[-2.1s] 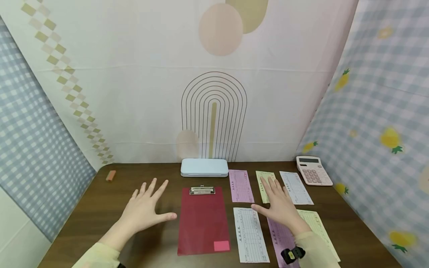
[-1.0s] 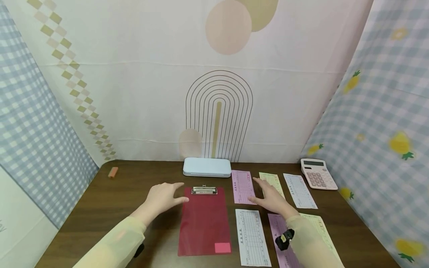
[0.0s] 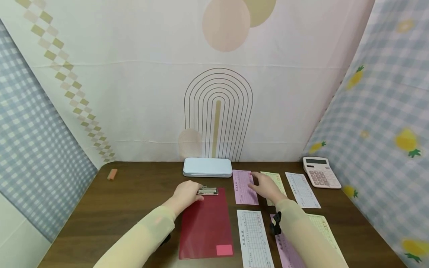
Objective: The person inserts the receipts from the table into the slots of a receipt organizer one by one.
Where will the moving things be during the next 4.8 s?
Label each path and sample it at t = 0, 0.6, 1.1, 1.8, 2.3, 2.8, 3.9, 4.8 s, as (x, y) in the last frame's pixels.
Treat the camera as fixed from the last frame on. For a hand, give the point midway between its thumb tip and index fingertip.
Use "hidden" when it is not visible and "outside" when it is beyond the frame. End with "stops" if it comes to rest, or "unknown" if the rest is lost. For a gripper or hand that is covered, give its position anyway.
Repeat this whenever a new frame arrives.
small pink receipt: (245, 187) (245, 187) (245, 187) (244, 188) (244, 186) (247, 178) (222, 203) (210, 204)
right hand: (251, 179) (251, 177) (247, 171) (247, 172) (253, 171) (264, 173) (241, 199) (225, 202)

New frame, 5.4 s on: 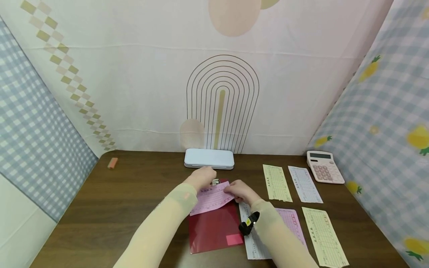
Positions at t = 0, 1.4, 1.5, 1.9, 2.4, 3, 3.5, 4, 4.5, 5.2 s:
right hand: (228, 192) (226, 190) (227, 190) (226, 189) (227, 189) (230, 186) (242, 181) (266, 177) (279, 173) (282, 170)

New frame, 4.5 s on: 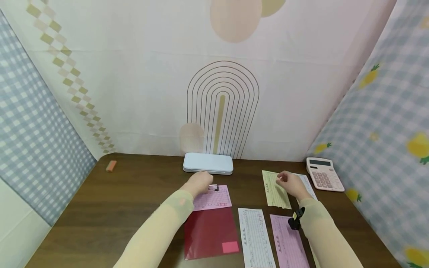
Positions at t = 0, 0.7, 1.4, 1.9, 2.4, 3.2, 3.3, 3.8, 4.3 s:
small yellow receipt: (276, 189) (275, 190) (275, 189) (272, 190) (271, 189) (268, 184) stops
right hand: (279, 179) (281, 175) (281, 180) (282, 181) (282, 177) (287, 181) stops

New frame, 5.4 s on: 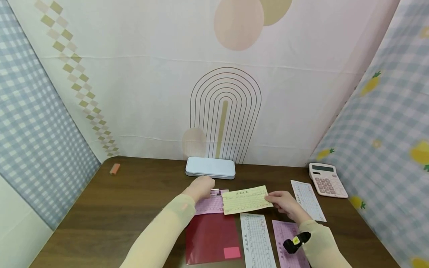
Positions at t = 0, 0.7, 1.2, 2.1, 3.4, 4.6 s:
small yellow receipt: (246, 199) (231, 206) (216, 208) (212, 209) (212, 205) (212, 203)
right hand: (266, 197) (251, 202) (236, 204) (229, 206) (230, 201) (230, 198)

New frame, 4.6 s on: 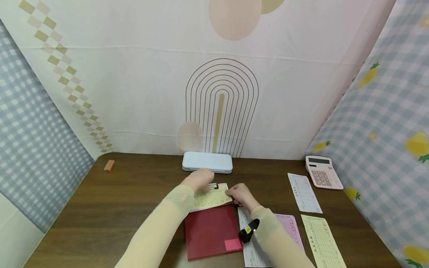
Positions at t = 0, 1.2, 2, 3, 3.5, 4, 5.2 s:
right hand: (227, 193) (231, 191) (238, 191) (260, 192) (274, 193) (287, 191) (305, 186)

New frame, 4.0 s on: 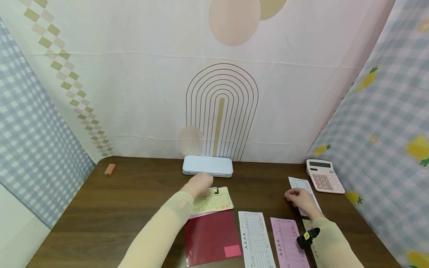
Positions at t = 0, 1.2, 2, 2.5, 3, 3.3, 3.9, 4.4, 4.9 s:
small white receipt: (304, 188) (302, 196) (300, 196) (297, 197) (294, 197) (290, 197) (285, 194) (288, 190) (291, 192)
right hand: (288, 195) (306, 189) (306, 186) (306, 187) (305, 190) (302, 191) (301, 193) (306, 193) (311, 196)

